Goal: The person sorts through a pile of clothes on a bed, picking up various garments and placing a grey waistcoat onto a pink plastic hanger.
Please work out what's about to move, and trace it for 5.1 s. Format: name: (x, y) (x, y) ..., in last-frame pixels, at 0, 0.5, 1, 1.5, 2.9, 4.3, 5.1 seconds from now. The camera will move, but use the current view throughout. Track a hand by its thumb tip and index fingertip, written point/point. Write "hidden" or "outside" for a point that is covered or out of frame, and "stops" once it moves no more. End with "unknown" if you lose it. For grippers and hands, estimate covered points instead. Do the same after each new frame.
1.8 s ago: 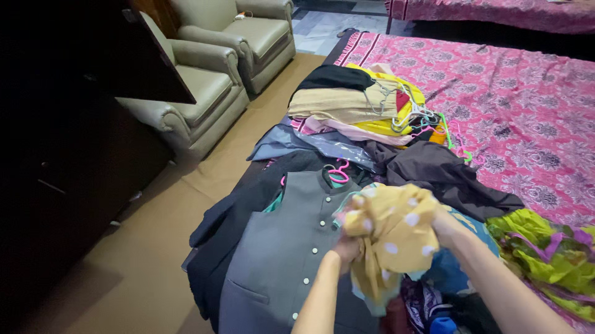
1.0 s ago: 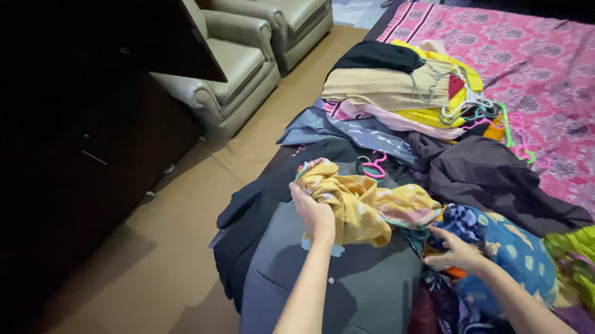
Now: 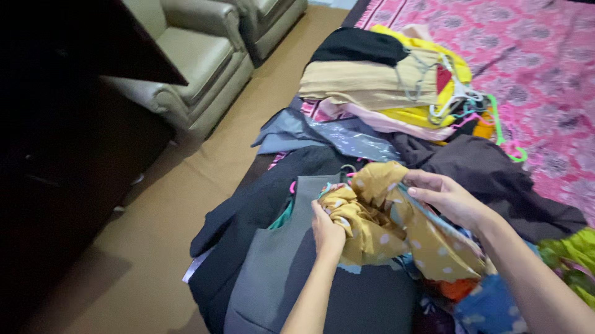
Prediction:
yellow polka-dot scarf: (395, 223) (447, 232) (376, 226) (354, 208) (404, 248) outside outside
left hand: (338, 214)/(320, 198) (428, 213)/(411, 185) (358, 212)/(357, 200) (309, 203)/(312, 195) (337, 196)/(305, 156) (301, 296)/(298, 265) outside
right hand: (411, 192)/(395, 178) (447, 194)/(414, 168) (420, 262)/(416, 227) (482, 294)/(480, 270) (470, 110)/(447, 78) (442, 294)/(399, 219) outside

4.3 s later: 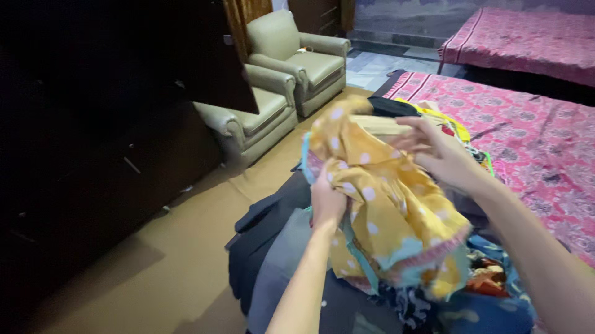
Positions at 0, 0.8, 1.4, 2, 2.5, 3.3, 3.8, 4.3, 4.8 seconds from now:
yellow polka-dot scarf: (386, 204) (368, 309) (592, 247) outside outside stops
navy and lavender patterned scarf: (409, 302) (409, 302) (409, 302) (409, 302) (438, 226) (465, 149) (445, 201) (480, 217) (457, 234)
left hand: (347, 171)/(345, 162) (357, 273)/(354, 249) (421, 287)/(410, 273) (452, 253)/(441, 253) (411, 268)/(390, 244) (430, 167)/(441, 168) (405, 222)/(394, 208) (410, 263)/(403, 259) (445, 214)/(447, 206)
right hand: (416, 161)/(398, 124) (389, 281)/(380, 244) outside outside (592, 280)/outside (429, 232)/(438, 202) (472, 215)/(467, 195) (552, 201)/(546, 176) (467, 257)/(464, 239)

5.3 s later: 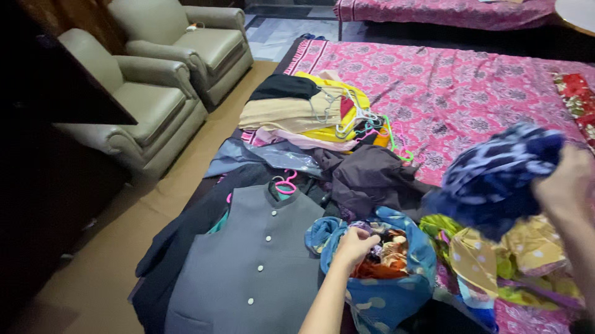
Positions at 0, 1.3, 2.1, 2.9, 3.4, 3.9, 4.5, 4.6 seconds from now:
navy and lavender patterned scarf: (497, 181) (520, 245) stops
purple and black striped scarf: (367, 237) (366, 248) (379, 220) (351, 193) (333, 189) (289, 158) (307, 202) (325, 215)
left hand: (379, 238)/(368, 235) (356, 252)/(352, 254) (352, 190)/(360, 192) (327, 212)/(312, 189) (305, 188)/(290, 176) (276, 162)/(267, 150) (293, 206)/(288, 203) (322, 199)/(320, 196)
right hand: (534, 172)/(549, 164) (448, 246)/(452, 240) (400, 256)/(400, 252) (367, 144)/(362, 140) (380, 184)/(373, 173) (334, 238)/(338, 227) (334, 166)/(326, 128) (336, 204)/(325, 153)

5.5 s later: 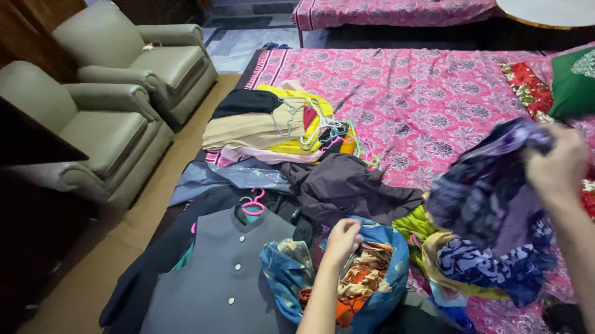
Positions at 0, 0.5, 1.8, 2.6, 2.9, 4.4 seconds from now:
purple and black striped scarf: (488, 190) (493, 209) (451, 243) stops
orange floral scarf: (361, 278) (365, 277) (268, 267) (213, 299) (147, 332) (316, 241)
teal floral scarf: (349, 283) (349, 283) (322, 272) (381, 251) (391, 252) (336, 320)
left hand: (359, 225)/(360, 223) (372, 318)/(362, 303) (273, 226)/(286, 229) (118, 246)/(133, 232) (138, 236)/(164, 229) (241, 205)/(253, 202)
right hand: (524, 150)/(536, 137) (490, 200)/(497, 191) (347, 261)/(350, 277) (450, 175)/(455, 190) (408, 180)/(414, 172) (393, 151)/(377, 153)

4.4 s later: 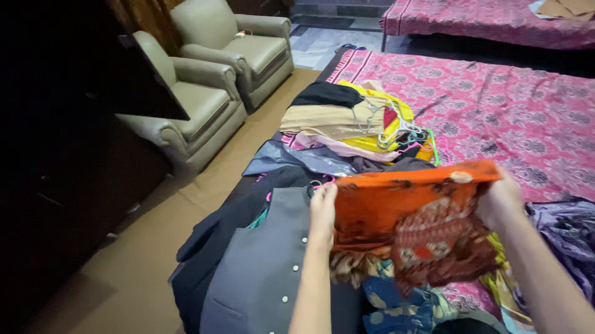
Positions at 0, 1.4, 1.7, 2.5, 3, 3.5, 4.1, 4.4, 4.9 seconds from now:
orange floral scarf: (414, 223) (586, 245) outside outside outside outside outside outside hidden
teal floral scarf: (404, 306) (393, 284) (425, 266) (546, 221) (553, 261) (527, 254) (528, 249) stops
left hand: (330, 183)/(338, 184) (403, 269)/(397, 269) (444, 219)/(451, 229) (436, 231)/(442, 235) (431, 237)/(435, 241) (456, 233)/(458, 238) (426, 254)/(414, 245) (386, 263)/(375, 256) (349, 278)/(341, 272)
right hand: (489, 163)/(470, 161) (543, 220)/(551, 215) (454, 273)/(454, 239) outside outside (550, 214)/(593, 192) (471, 245)/(486, 219) (431, 256)/(441, 230) (401, 261)/(407, 242)

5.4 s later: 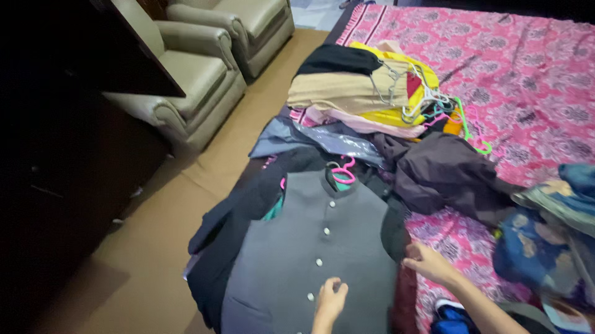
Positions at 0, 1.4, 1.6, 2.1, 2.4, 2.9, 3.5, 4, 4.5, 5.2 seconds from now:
grey waistcoat with pink hanger: (314, 258) (314, 258) (314, 258) (321, 243) (319, 234) (312, 222) (308, 236) (299, 263) (290, 325) outside
left hand: (345, 283)/(337, 278) (330, 286)/(321, 277) (332, 287)/(325, 277) (337, 286)/(327, 272) (338, 275)/(331, 265) (321, 260)/(313, 249) (270, 226)/(245, 211) (255, 197)/(237, 175) (204, 256)/(195, 238) outside
right hand: (407, 261)/(408, 250) (380, 244)/(383, 225) (380, 233)/(382, 214) (369, 217)/(379, 209) (368, 209)/(374, 198) (346, 199)/(351, 191) (344, 191)/(355, 180) (342, 206)/(354, 189) (319, 245)/(326, 218) outside

